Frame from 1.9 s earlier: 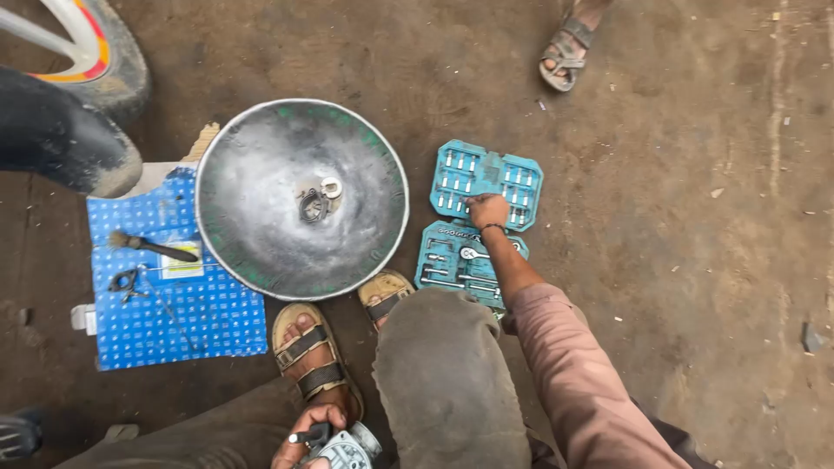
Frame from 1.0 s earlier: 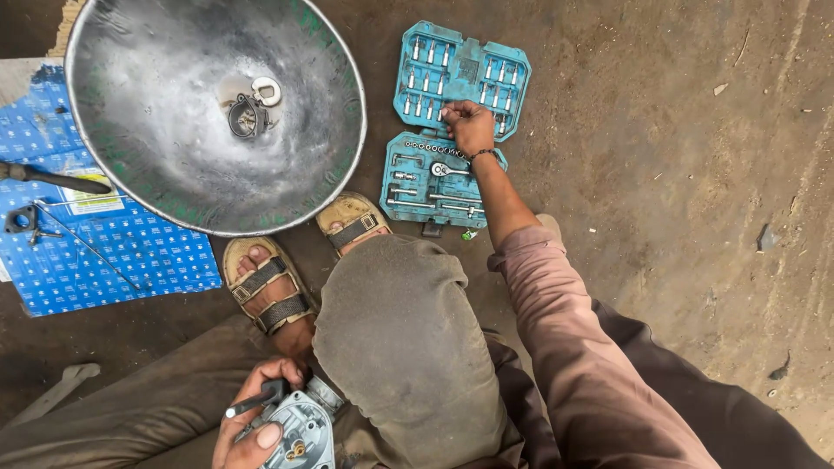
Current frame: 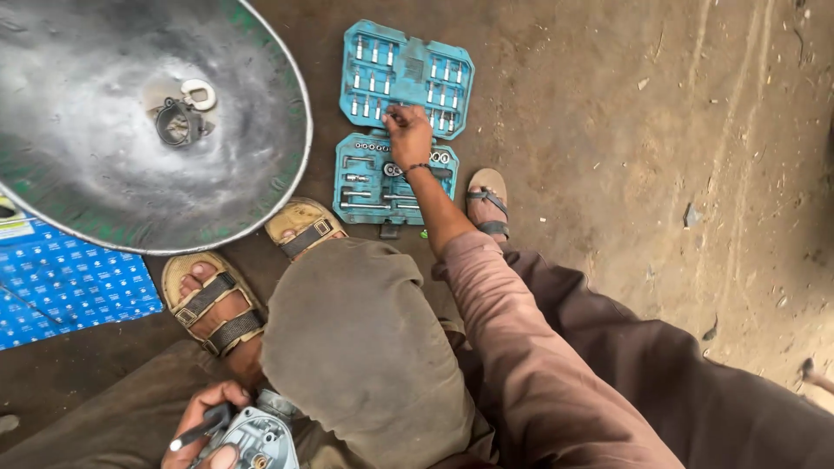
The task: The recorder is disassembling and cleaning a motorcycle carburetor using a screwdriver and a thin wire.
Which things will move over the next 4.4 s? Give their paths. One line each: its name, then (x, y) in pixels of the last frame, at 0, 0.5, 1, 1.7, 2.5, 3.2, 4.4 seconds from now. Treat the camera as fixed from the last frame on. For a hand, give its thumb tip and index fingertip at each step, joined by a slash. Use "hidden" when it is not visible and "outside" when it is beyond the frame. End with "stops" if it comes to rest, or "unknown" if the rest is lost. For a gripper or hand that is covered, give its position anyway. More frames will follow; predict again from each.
grey metal carburetor body: (255, 440) (260, 447) outside outside outside outside hidden
black-handled screwdriver: (201, 429) (203, 431) outside outside outside outside hidden
small silver screwdriver bit socket: (390, 116) (437, 91) outside outside outside (519, 452) hidden
small brass carburetor jet: (259, 461) (263, 467) outside outside outside hidden hidden
left hand: (229, 443)/(238, 395) (227, 448)/(240, 395) outside outside outside outside unknown
right hand: (384, 116)/(389, 109) (449, 89)/(442, 78) outside outside outside outside/(494, 468) (569, 395)/(489, 405)

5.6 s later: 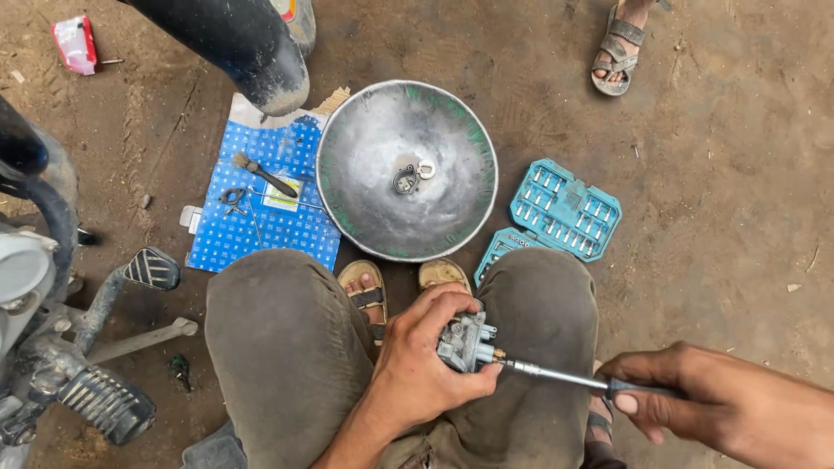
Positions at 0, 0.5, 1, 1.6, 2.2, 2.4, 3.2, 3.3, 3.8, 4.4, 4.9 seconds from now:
grey metal carburetor body: (464, 341) (458, 335) (456, 338) (372, 164) (376, 164) (376, 160) (400, 175) (406, 176) (404, 186) stops
black-handled screwdriver: (602, 384) (600, 380) (584, 382) (516, 196) (504, 209) (502, 198) (527, 172) (513, 184) (490, 206) (497, 184) (497, 178)
small silver screwdriver bit socket: (519, 366) (515, 357) (510, 362) (434, 189) (438, 193) (433, 184) (543, 88) (506, 165) (476, 206) (486, 169) (490, 154)
small brass carburetor jet: (499, 353) (495, 345) (490, 350) (405, 179) (411, 173) (409, 169) (438, 182) (446, 176) (444, 188) stops
left hand: (491, 362)/(470, 304) (486, 359)/(464, 303) (482, 362)/(462, 306) (399, 195)/(372, 130) (404, 190)/(375, 133) (406, 186)/(378, 127) (433, 204)/(402, 149) (436, 207)/(403, 151) (440, 215)/(408, 167) stops
right hand: (619, 405)/(604, 393) (629, 406)/(611, 346) (656, 411)/(605, 363) (543, 207)/(539, 206) (516, 204)/(499, 202) (502, 220)/(509, 179) (484, 191)/(491, 171) (468, 196)/(467, 167) (451, 209)/(442, 177) (454, 208)/(444, 147) (451, 198)/(449, 172)

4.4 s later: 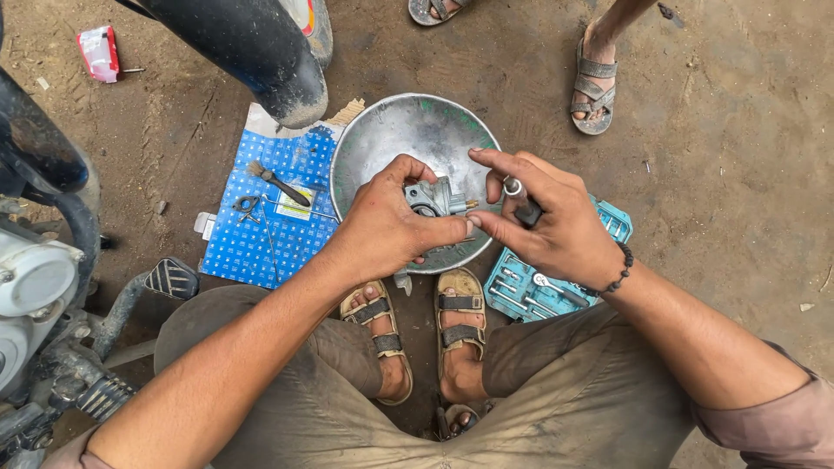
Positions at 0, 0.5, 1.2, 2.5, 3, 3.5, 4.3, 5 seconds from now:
grey metal carburetor body: (431, 201) (430, 201) (430, 211) (430, 223) stops
black-handled screwdriver: (523, 202) (524, 196) (515, 197) (524, 208) (524, 203) (516, 212) (507, 217) (510, 222)
small silver screwdriver bit socket: (512, 186) (518, 173) (493, 173) (515, 184) (511, 176) (500, 201) (481, 208) (486, 211)
small brass carburetor jet: (472, 203) (471, 200) (469, 203) (471, 209) (471, 210) (469, 213) (468, 217) (468, 220)
right hand: (478, 223)/(472, 164) (477, 213)/(476, 188) (474, 221)/(483, 196) (476, 227)/(474, 191) (477, 229)/(474, 186) (473, 231)/(473, 198) (477, 234)/(479, 216) (475, 232)/(468, 210)

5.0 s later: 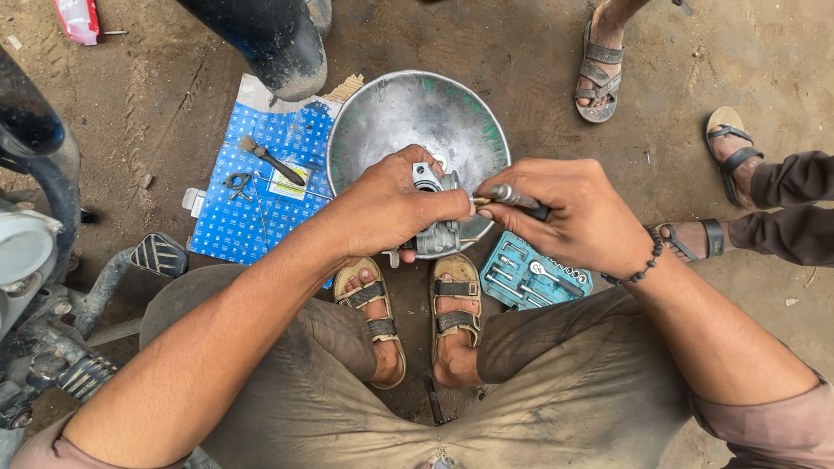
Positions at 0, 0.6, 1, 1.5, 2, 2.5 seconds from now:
grey metal carburetor body: (437, 210) (436, 208) (437, 206) (437, 208) (401, 164) (405, 169)
black-handled screwdriver: (525, 203) (528, 184) (535, 183) (525, 198) (492, 175) (481, 160)
small silver screwdriver bit socket: (500, 191) (505, 156) (518, 151) (513, 185) (463, 155) (457, 139)
left hand: (468, 208)/(441, 177) (466, 206)/(440, 173) (467, 205)/(443, 176) (467, 205)/(440, 175) (434, 153)/(407, 130) (428, 152)/(391, 135)
right hand: (487, 214)/(481, 189) (483, 223)/(481, 174) (490, 210)/(491, 183) (482, 207)/(484, 191) (486, 190)/(488, 186) (472, 179)/(474, 175)

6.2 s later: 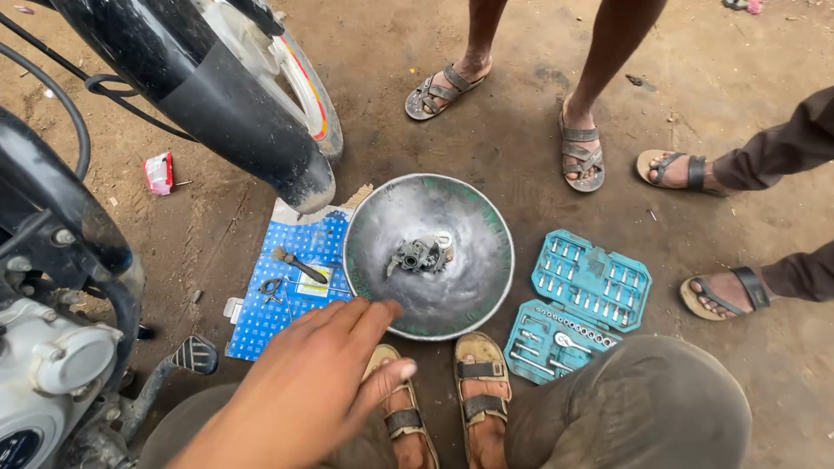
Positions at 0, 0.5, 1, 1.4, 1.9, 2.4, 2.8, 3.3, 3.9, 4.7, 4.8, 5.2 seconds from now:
grey metal carburetor body: (417, 255) (415, 247) (439, 246) (527, 376) (473, 308) (482, 361) (481, 367) (480, 366) (477, 365) (479, 370) stops
black-handled screwdriver: hidden hidden hidden (581, 324) (561, 365) (620, 441) (600, 427) (598, 429) (596, 437) (599, 454) stops
small silver screwdriver bit socket: hidden hidden hidden (576, 239) (557, 284) (545, 384) (526, 382) (526, 386) (516, 386) (520, 394) stops
left hand: (403, 369)/(390, 314) (434, 262)/(399, 237) (438, 272)/(436, 223) (507, 393)/(565, 332) (501, 341)/(485, 295) (524, 404)/(482, 329) (505, 391)/(483, 335) (501, 392)/(480, 335) (495, 389)/(479, 340) (495, 393)/(484, 338) stops

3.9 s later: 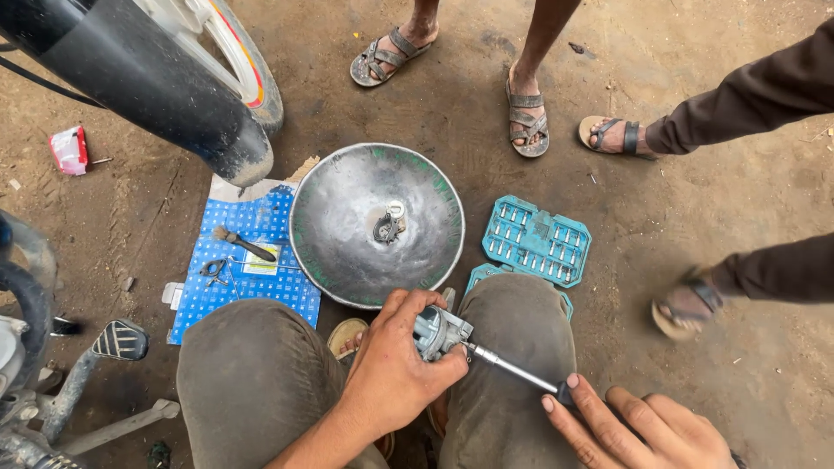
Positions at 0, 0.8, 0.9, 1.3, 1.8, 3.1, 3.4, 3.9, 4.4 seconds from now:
black-handled screwdriver: (558, 391) (560, 408) (556, 407) (558, 404) (559, 405) (551, 404) (556, 406) (553, 412) (553, 396)
left hand: (459, 355)/(441, 309) (460, 358)/(446, 305) (459, 358)/(445, 306) (459, 360)/(447, 306) (460, 360)/(448, 309) (457, 360)/(447, 307) (456, 363)/(445, 308) (460, 364)/(452, 312) (448, 335)/(451, 310)
right hand: (598, 413)/(556, 397) (584, 456)/(578, 403) (579, 446)/(575, 396) (562, 429)/(569, 383) (584, 415)/(582, 407) (565, 426)/(578, 395) (576, 440)/(574, 401) (560, 438)/(565, 399) (568, 416)/(561, 419)

